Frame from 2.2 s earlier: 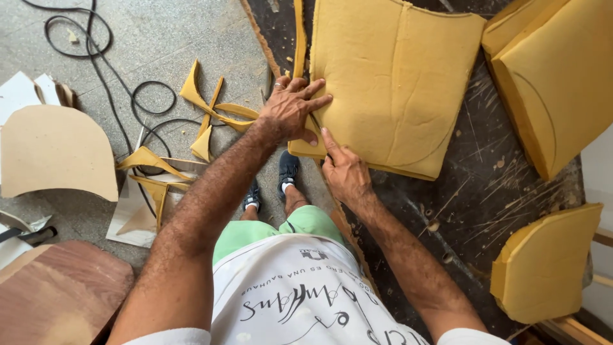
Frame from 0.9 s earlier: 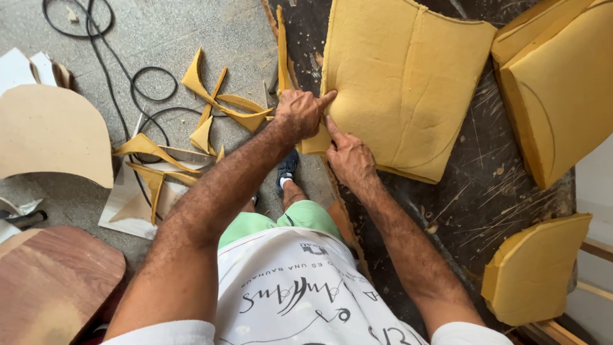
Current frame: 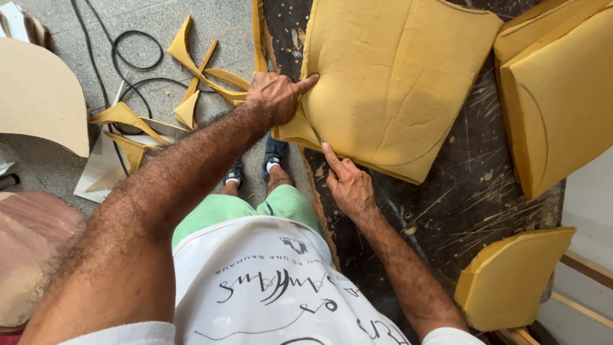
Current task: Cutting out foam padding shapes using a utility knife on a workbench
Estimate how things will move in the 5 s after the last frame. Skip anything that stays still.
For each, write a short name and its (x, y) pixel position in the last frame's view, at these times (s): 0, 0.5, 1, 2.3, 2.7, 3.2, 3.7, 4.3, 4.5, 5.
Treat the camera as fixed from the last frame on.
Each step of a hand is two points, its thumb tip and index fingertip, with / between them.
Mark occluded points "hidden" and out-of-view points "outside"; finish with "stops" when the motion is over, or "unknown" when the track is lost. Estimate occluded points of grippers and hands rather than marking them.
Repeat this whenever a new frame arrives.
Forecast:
yellow foam pad: (393, 81) (392, 79) (395, 75) (376, 78) (388, 99) stops
yellow utility knife: (323, 146) (330, 147) (307, 122) (392, 129) (328, 143) (299, 125) (299, 128) (315, 161) (306, 144) (319, 174)
long foam offcut with triangular end: (276, 101) (272, 99) (266, 95) (82, 208) stops
left hand: (293, 101)/(313, 79) (286, 103)/(313, 78) (291, 99)/(315, 74) (298, 125)/(291, 110) (302, 108)/(298, 108) (295, 104)/(297, 106) (294, 107)/(293, 110) (295, 108)/(292, 114) stops
right hand: (333, 171)/(324, 145) (339, 175)/(333, 143) (313, 149)/(306, 116) (380, 141)/(406, 123) (323, 151)/(336, 119) (301, 142)/(301, 112) (302, 147)/(299, 120) (317, 184)/(315, 155) (307, 164)/(305, 134) (322, 195)/(322, 169)

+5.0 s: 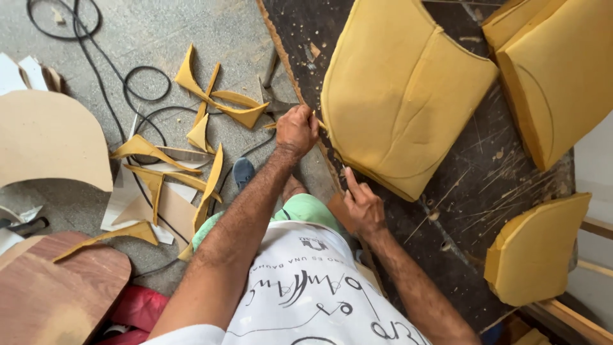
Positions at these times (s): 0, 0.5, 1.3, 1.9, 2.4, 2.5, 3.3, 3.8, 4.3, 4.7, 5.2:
yellow foam pad: (402, 96) (402, 96) (438, 110) (430, 105) (427, 105) (428, 107) (438, 108) stops
yellow utility knife: (345, 172) (390, 198) (470, 195) (463, 176) (452, 182) (449, 188) (464, 176) (453, 183) (471, 206) (462, 175) (418, 227)
thin foam sliver: (320, 123) (251, 110) hidden hidden hidden hidden hidden hidden hidden hidden hidden
left hand: (313, 117)/(309, 119) (298, 104)/(283, 90) (429, 174)/(435, 163) (442, 177)/(464, 162) (454, 177)/(465, 160) (455, 177)/(467, 160) stops
right hand: (350, 192)/(348, 167) (380, 207)/(401, 191) (457, 198)/(482, 192) (444, 185)/(470, 174) (434, 193)/(455, 184) (430, 200)/(451, 191) (442, 186)/(470, 178) (432, 194)/(456, 185) (450, 217)/(478, 210) (440, 187)/(466, 178) (408, 241)/(418, 228)

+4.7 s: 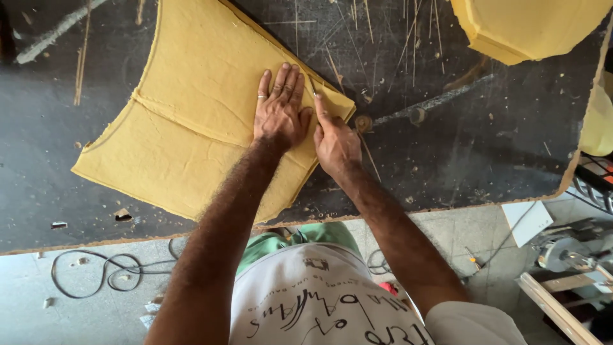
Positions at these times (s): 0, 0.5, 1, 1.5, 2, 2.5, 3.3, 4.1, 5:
yellow foam pad: (208, 115) (208, 115) (208, 118) (196, 126) (166, 177) (176, 174) stops
yellow utility knife: (315, 94) (348, 180) (322, 111) (374, 162) (220, 208) (198, 217) (204, 222) (175, 287) (171, 292)
small foam corner scrap: (338, 103) (338, 103) (338, 103) (338, 103) (338, 103) (338, 103) hidden (209, 203) (212, 181)
left hand: (311, 107)/(301, 73) (311, 111)/(302, 74) (312, 108)/(302, 73) (301, 138)/(304, 105) (246, 262)/(252, 242) (191, 282)/(193, 283) (230, 274)/(230, 270) (178, 270)/(179, 264) (183, 263)/(186, 259)
right hand: (317, 128)/(320, 93) (352, 206)/(350, 178) (324, 141)/(324, 109) (373, 181)/(370, 148) (232, 218)/(206, 203) (209, 225)/(184, 208) (208, 231)/(187, 210) (187, 289)/(167, 283) (178, 303)/(178, 287)

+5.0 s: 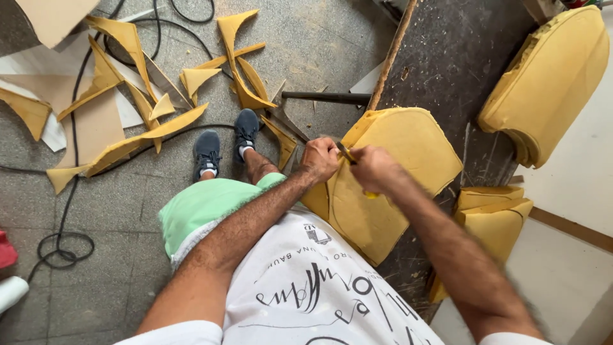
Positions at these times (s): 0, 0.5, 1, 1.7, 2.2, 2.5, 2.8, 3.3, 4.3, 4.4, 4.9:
yellow utility knife: (354, 165) (354, 172) (357, 179) (341, 177) (344, 181) (341, 181) (339, 184) (331, 183) (325, 190) (331, 205) (321, 193)
small foam corner scrap: (337, 158) (340, 156) (338, 158) (334, 156) (335, 158) (333, 158) (332, 156) (327, 159) (322, 158) (321, 156) (318, 161)
left hand: (335, 150)/(335, 153) (335, 152)/(334, 155) (336, 161)/(328, 158) (330, 162)/(329, 164) (329, 164)/(330, 167) (327, 163)/(327, 165) (327, 163)/(328, 164) (323, 161)/(325, 161) (316, 168)/(319, 167) (316, 170)/(316, 168) (319, 176)/(320, 174)
right hand: (348, 170)/(342, 160) (341, 172)/(340, 166) (355, 174)/(351, 161) (336, 178)/(337, 162) (341, 189)/(342, 173) (339, 184)/(340, 170) (330, 198)/(333, 182) (326, 194)/(326, 180) (325, 206)/(321, 193) (334, 223)/(326, 207) (320, 204)/(317, 187)

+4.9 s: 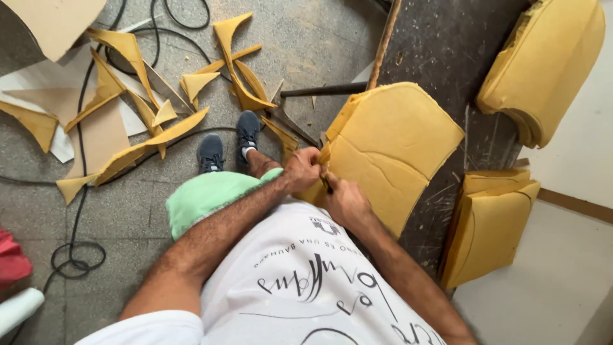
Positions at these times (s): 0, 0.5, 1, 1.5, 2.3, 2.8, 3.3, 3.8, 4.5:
yellow foam pad: (393, 151) (393, 151) (414, 127) (406, 123) stops
yellow utility knife: (326, 180) (360, 201) (380, 190) (368, 148) (356, 145) (351, 146) (354, 148) (350, 141) (349, 143)
small foam corner scrap: (323, 156) (252, 117) (211, 99) stops
thick foam wedge offcut: (311, 194) (311, 194) (343, 95) (339, 95) (336, 98) (331, 104) stops
left hand: (324, 166)/(324, 164) (292, 127)/(277, 123) (350, 100)/(331, 86) (348, 124)/(336, 123) (347, 126)/(332, 128) (345, 126)/(341, 133) (341, 128)/(338, 131) (338, 129)/(334, 135) (336, 128)/(330, 134)
right hand: (326, 191)/(322, 175) (357, 217)/(367, 187) (373, 200)/(386, 183) (364, 162)/(375, 134) (355, 163)/(361, 138) (346, 167)/(356, 143) (355, 167)/(360, 142) (347, 158)/(350, 136) (350, 161)/(350, 140)

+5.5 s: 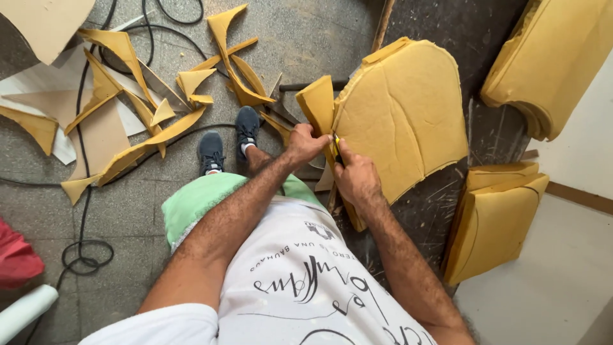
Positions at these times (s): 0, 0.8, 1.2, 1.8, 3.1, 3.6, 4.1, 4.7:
yellow utility knife: (336, 148) (333, 154) (336, 171) (337, 181) (357, 144) (350, 132) (350, 146) (345, 145)
thick foam wedge offcut: (317, 103) (315, 99) (311, 100) (304, 98) (362, 67) stops
left hand: (328, 136)/(321, 138) (323, 134)/(318, 136) (320, 132)/(315, 134) (316, 131)/(310, 133) (361, 95)/(345, 82) (360, 96)/(345, 86) (360, 96)/(349, 88) (353, 94)/(344, 87)
right hand: (336, 163)/(339, 141) (333, 170)/(335, 148) (334, 191)/(338, 168) (339, 205)/(338, 178) (355, 165)/(361, 138) (351, 150)/(353, 128) (348, 165)/(352, 139) (343, 163)/(347, 138)

